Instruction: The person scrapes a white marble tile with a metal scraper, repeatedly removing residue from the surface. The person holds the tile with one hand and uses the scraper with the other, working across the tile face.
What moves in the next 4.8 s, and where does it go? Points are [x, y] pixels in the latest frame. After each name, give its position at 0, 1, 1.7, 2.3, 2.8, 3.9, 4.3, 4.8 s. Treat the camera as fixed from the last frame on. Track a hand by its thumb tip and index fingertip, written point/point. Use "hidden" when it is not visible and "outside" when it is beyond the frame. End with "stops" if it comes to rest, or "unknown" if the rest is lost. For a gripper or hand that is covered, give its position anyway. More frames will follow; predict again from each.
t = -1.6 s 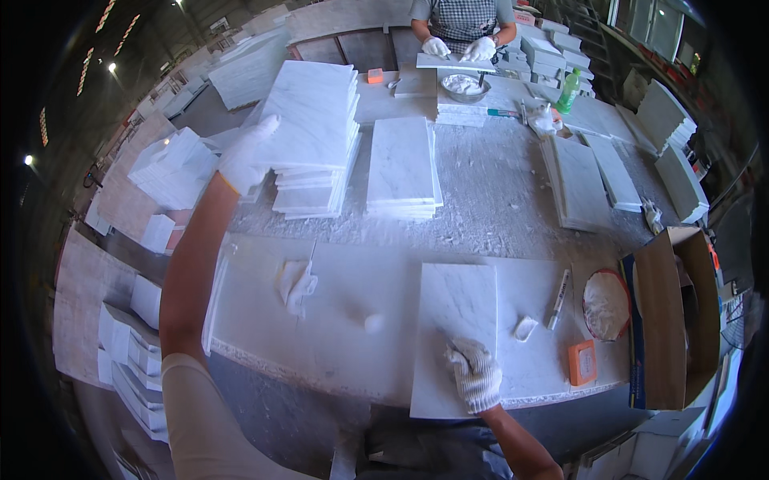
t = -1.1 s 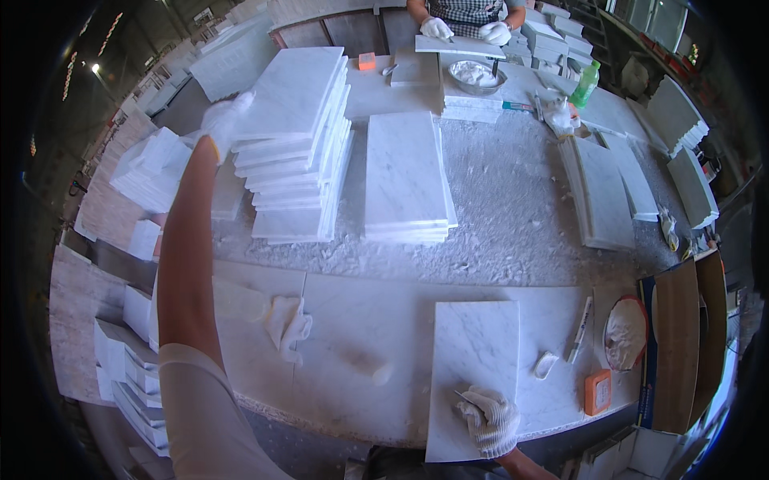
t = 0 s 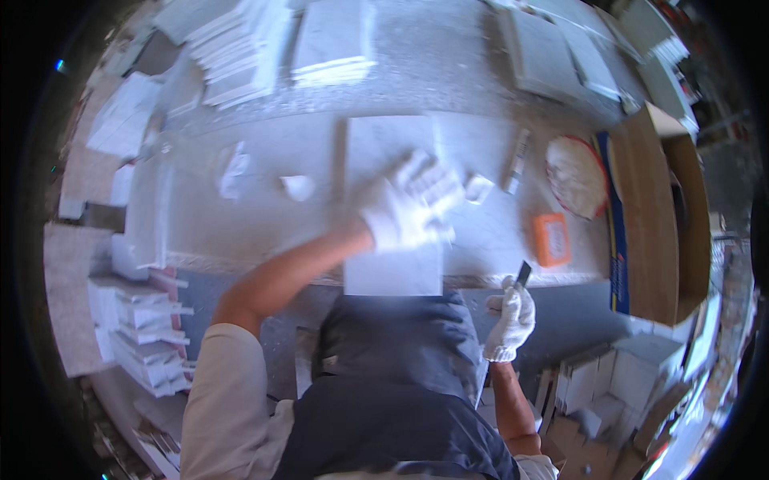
metal scraper blade: [523, 276] [510, 257] [500, 255] [507, 254] [497, 255] [479, 250] [475, 251] [525, 258]
left hand: [445, 229]/[456, 183] [420, 327]/[433, 298] [443, 232]/[452, 185] [421, 356]/[427, 335] [403, 304]/[415, 279] [412, 289]/[418, 250] [443, 165]/[433, 122] [434, 222]/[433, 193]
right hand: [516, 289]/[509, 280] [498, 271]/[489, 265] [493, 270]/[484, 265] [493, 271]/[486, 261] [487, 274]/[483, 267] [476, 268]/[470, 263] [475, 269]/[466, 268] [517, 274]/[509, 265]

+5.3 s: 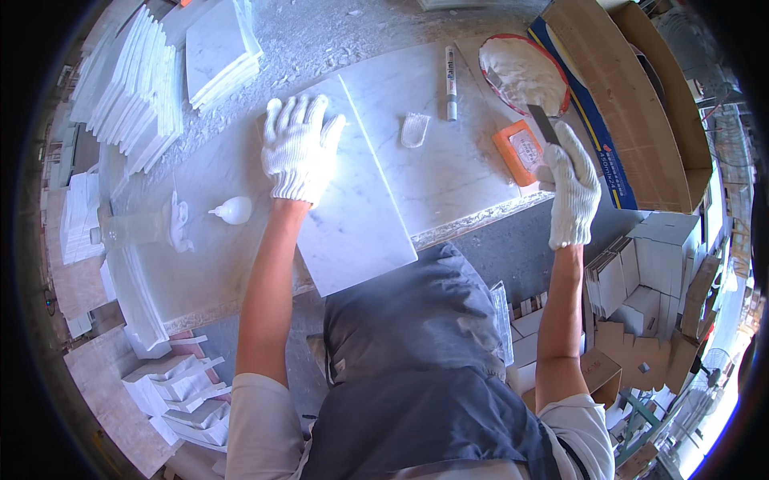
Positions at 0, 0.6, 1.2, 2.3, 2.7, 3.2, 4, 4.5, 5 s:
metal scraper blade: [543, 125] [537, 104] [521, 104] [349, 103] [336, 98] [362, 103] [325, 109] [313, 106] [317, 102]
left hand: [339, 120]/[319, 98] [341, 173]/[327, 150] [344, 177]/[330, 153] [354, 195]/[334, 167] [353, 196]/[335, 165] [360, 190]/[336, 157] stops
right hand: [555, 149]/[560, 130] [552, 116]/[552, 105] [537, 113]/[534, 106] [369, 105]/[368, 95] [344, 108]/[341, 91] [379, 122]/[361, 119] [337, 129]/[331, 104] [327, 125]/[317, 107] [331, 123]/[322, 103]

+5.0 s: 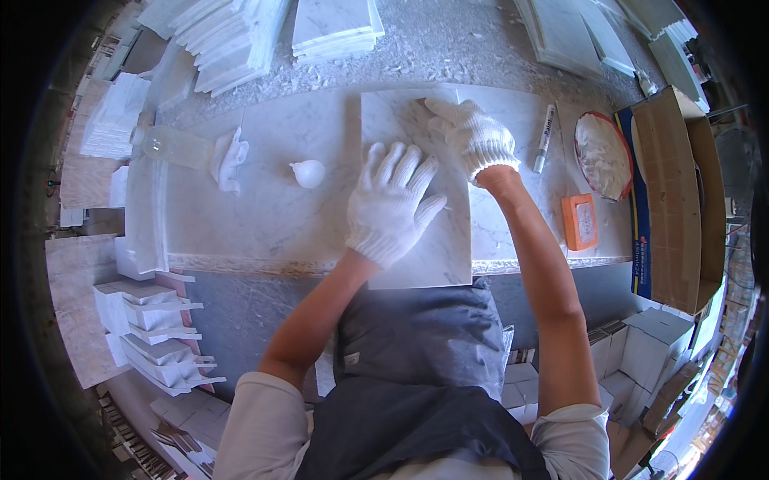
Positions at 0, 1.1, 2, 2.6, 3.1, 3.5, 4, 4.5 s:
metal scraper blade: [427, 104] [597, 180] [591, 172] [443, 108] [444, 117] [432, 106] [432, 122] [433, 121]
left hand: [439, 200]/[428, 161] [427, 195]/[423, 160] [431, 198]/[425, 163] [436, 200]/[427, 164] [439, 197]/[428, 162] [439, 197]/[427, 163] [399, 207]/[392, 186] [332, 190]/[295, 173]
right hand: [434, 130]/[429, 107] [602, 189]/[602, 176] [595, 186]/[597, 169] [444, 115]/[445, 98] [442, 127]/[443, 110] [434, 124]/[428, 108] [437, 141]/[437, 118] [441, 144]/[442, 122]

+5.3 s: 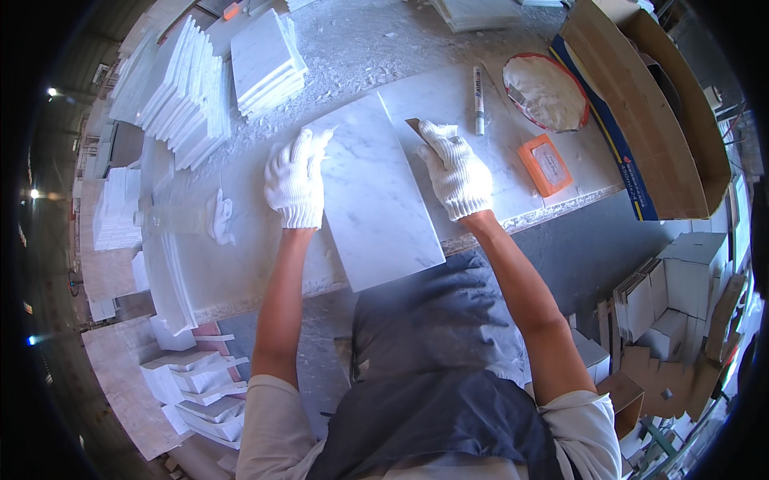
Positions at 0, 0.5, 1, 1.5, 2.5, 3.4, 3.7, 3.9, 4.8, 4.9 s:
small white squeeze bottle: [314, 143] [318, 133] [320, 131] [320, 131] [322, 131] [268, 184] [272, 196] stops
left hand: [317, 155]/[302, 135] [313, 145]/[309, 121] [313, 138]/[318, 120] [314, 137]/[315, 119] [315, 136]/[315, 120] [280, 184]/[267, 177] [286, 197]/[272, 193] [289, 200]/[266, 195] [367, 143]/[337, 113] [371, 138]/[340, 104]

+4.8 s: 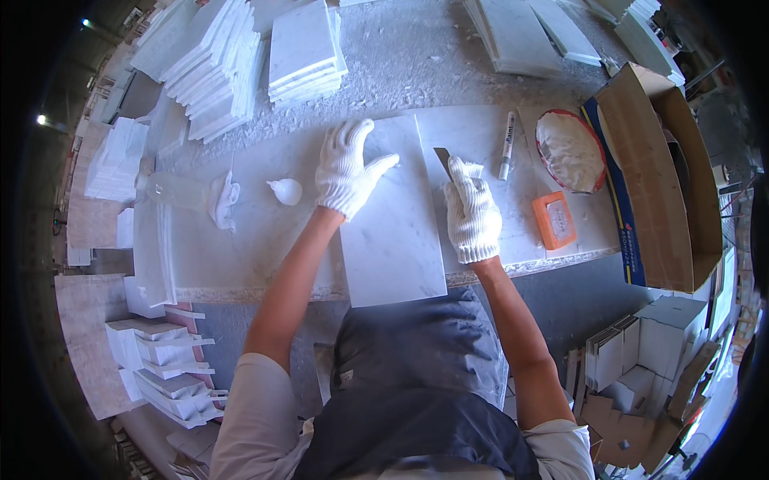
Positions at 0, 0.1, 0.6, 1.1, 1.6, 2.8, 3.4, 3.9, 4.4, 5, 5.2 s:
metal scraper blade: [445, 161] [444, 161] [446, 160] [448, 158] hidden [425, 125] [388, 122] [391, 119] [390, 120] [382, 121] [382, 125]
left hand: [392, 161]/[370, 124] [396, 157]/[374, 115] [378, 135]/[380, 119] [421, 227]/[426, 202] [407, 201]/[413, 166] [399, 215]/[383, 185] [405, 213]/[386, 181] stops
right hand: [451, 189]/[452, 163] [451, 189]/[452, 163] [452, 186]/[455, 161] [445, 190]/[454, 158] [436, 188]/[444, 163] [442, 151]/[434, 132] [403, 136]/[394, 117] [411, 129]/[404, 119] [408, 128]/[401, 117] [399, 134]/[388, 114] [405, 135]/[392, 120]

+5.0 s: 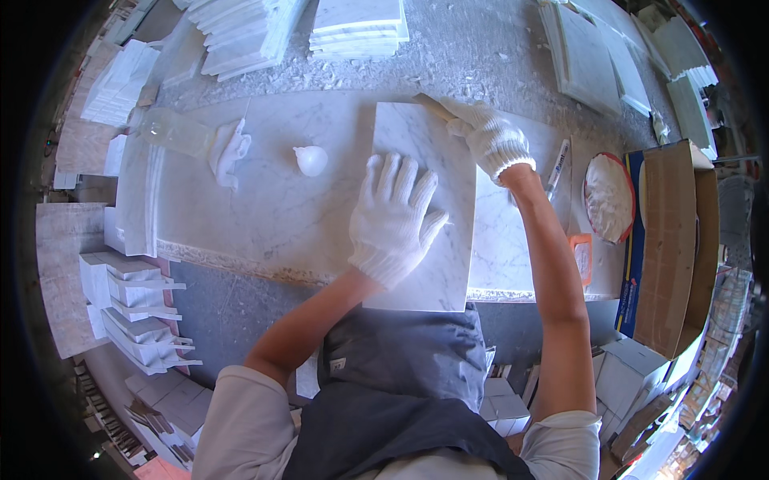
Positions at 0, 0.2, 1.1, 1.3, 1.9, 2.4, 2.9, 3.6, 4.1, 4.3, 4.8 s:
metal scraper blade: [435, 107] [432, 111] [429, 104] [432, 106] [427, 108] [419, 138] [427, 104] [504, 195] [513, 204] [511, 201] [523, 203]
right hand: [451, 127]/[443, 101] [455, 129]/[445, 108] [445, 127]/[433, 103] [448, 123]/[443, 100] [450, 126]/[440, 105] [440, 154]/[422, 124] [451, 127]/[438, 105] [504, 234]/[515, 205] [506, 241]/[518, 218] [508, 237]/[520, 214] [514, 236]/[534, 215]

